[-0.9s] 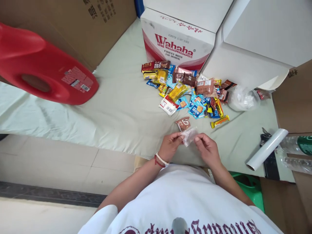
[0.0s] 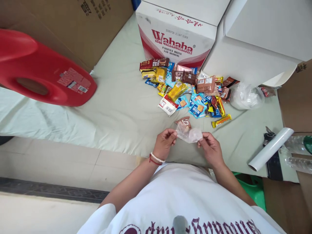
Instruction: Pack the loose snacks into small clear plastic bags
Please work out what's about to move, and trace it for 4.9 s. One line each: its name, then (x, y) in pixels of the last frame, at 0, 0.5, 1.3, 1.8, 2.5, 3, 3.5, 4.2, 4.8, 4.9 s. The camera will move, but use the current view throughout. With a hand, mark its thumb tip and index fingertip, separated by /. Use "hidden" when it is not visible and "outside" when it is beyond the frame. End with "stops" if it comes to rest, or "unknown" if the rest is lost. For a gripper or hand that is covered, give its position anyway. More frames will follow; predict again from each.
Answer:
clear plastic wrap sheet: (189, 135) (182, 133) (189, 141) (176, 140) (176, 140) (177, 142) (179, 133) (178, 129) (178, 139) (184, 139)
left hand: (178, 132)/(176, 135) (176, 134)/(175, 136) (164, 134)/(163, 135) (160, 132)/(165, 137) (176, 137)/(171, 140) (176, 137)/(174, 142) (165, 125)/(163, 129) (165, 153)/(165, 156) (180, 132)/(175, 126) (179, 126)/(175, 130)
right hand: (198, 139)/(197, 140) (190, 142)/(189, 135) (202, 141)/(199, 142) (178, 132)/(176, 133) (180, 138)/(180, 138) (182, 138)/(179, 136) (188, 159)/(182, 160) (185, 133)/(184, 125) (190, 138)/(188, 139) (197, 135)/(196, 135)

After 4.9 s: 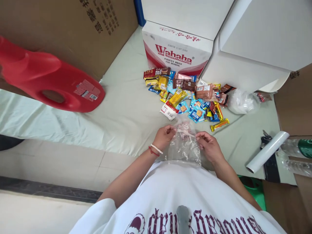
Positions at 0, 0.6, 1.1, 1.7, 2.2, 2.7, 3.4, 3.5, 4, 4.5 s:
clear plastic wrap sheet: (184, 142) (179, 138) (177, 138) (176, 143) (182, 154) (184, 150) (187, 149) stops
small brown snack packet: (184, 128) (184, 128) (184, 128) (184, 128) (184, 128) (184, 128) (184, 128) (184, 128) (215, 125) (203, 125)
left hand: (180, 130)/(176, 134) (177, 131)/(172, 137) (172, 136)/(173, 141) (163, 137)/(161, 140) (163, 144)/(163, 136) (178, 170)/(173, 154) (155, 140)/(156, 138) (167, 147)/(169, 143) (175, 158)/(173, 142) (171, 150)/(172, 137)
right hand: (196, 138)/(195, 138) (180, 141)/(182, 139) (179, 138)/(179, 141) (190, 139)/(191, 140) (207, 145)/(205, 136) (193, 145)/(195, 148) (207, 126)/(206, 126) (197, 123)/(194, 120) (214, 128)/(214, 121) (202, 123)/(202, 121)

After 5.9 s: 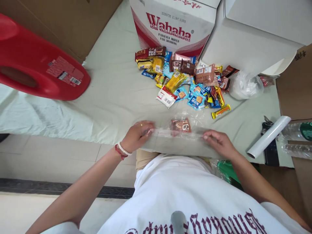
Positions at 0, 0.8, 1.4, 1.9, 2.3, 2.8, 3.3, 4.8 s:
clear plastic wrap sheet: (179, 132) (183, 126) (182, 123) (173, 124) (177, 125) (188, 125) (189, 124) (266, 80)
small brown snack packet: (181, 127) (181, 127) (181, 127) (173, 126) (177, 125) (184, 125) (188, 125) (265, 80)
left hand: (152, 131)/(155, 132) (158, 125)/(156, 127) (168, 118)/(155, 102) (159, 117)/(158, 117) (168, 122)/(169, 123) (179, 126)/(181, 122) (185, 129)/(188, 121) (158, 139)/(157, 134)
right hand: (203, 138)/(201, 139) (174, 110)/(173, 112) (172, 101)/(174, 105) (172, 129)/(168, 128) (174, 133)/(167, 130) (196, 122)/(200, 115) (191, 123)/(184, 121) (253, 86)/(258, 86)

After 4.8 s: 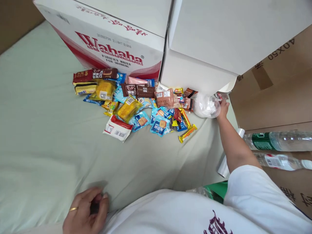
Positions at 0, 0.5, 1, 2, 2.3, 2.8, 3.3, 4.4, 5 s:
clear plastic wrap sheet: (222, 98) hidden hidden (223, 107) stops
small brown snack packet: (222, 98) hidden hidden (223, 107) stops
clear plastic wrap sheet: hidden hidden hidden (162, 170) (154, 165) (148, 167) (141, 161) (139, 173) (130, 174)
left hand: (106, 195)/(104, 189) (102, 198)/(101, 193) (98, 201)/(100, 195) (162, 168)/(159, 165) (139, 164)/(141, 163) (138, 168)/(139, 165) (108, 166)/(111, 166) (129, 163)/(133, 158) (109, 164)/(111, 163)
right hand: (215, 103)/(218, 103) (219, 95)/(219, 97) unknown

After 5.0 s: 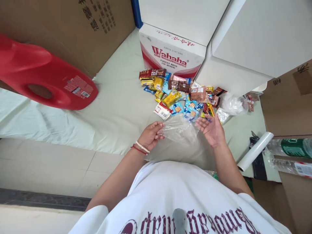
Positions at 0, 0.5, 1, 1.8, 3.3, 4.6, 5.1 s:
clear plastic wrap sheet: (179, 131) (178, 130) (178, 133) (183, 145) (183, 143) (179, 134) (172, 130)
light brown snack packet with barcode: (198, 94) (198, 94) (198, 94) (198, 94) (188, 117) (176, 135) (176, 135)
left hand: (167, 124)/(164, 126) (157, 126)/(153, 128) (170, 142)/(177, 141) (170, 140)/(170, 130) (167, 138)/(163, 123) (157, 123)/(156, 117) (162, 126)/(158, 123)
right hand: (215, 113)/(206, 118) (202, 125)/(199, 127) (194, 126)/(194, 129) (205, 145)/(203, 147) (186, 123)/(188, 111) (198, 125)/(196, 122) (176, 122)/(173, 123)

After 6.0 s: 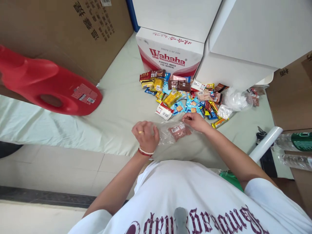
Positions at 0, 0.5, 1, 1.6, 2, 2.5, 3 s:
clear plastic wrap sheet: (175, 132) (175, 130) (173, 128) (173, 134) (175, 133) (188, 129) (189, 131)
left hand: (157, 128)/(154, 124) (178, 134)/(182, 129) (178, 133)/(179, 132) (155, 129)/(157, 126) (170, 134)/(167, 139) (180, 132)/(181, 132) (178, 131)/(175, 125)
right hand: (183, 120)/(183, 122) (178, 123)/(178, 119) (179, 124)/(178, 126) (181, 139)/(173, 138) (180, 139)/(175, 138) (197, 121)/(198, 114) (202, 136)/(199, 130)

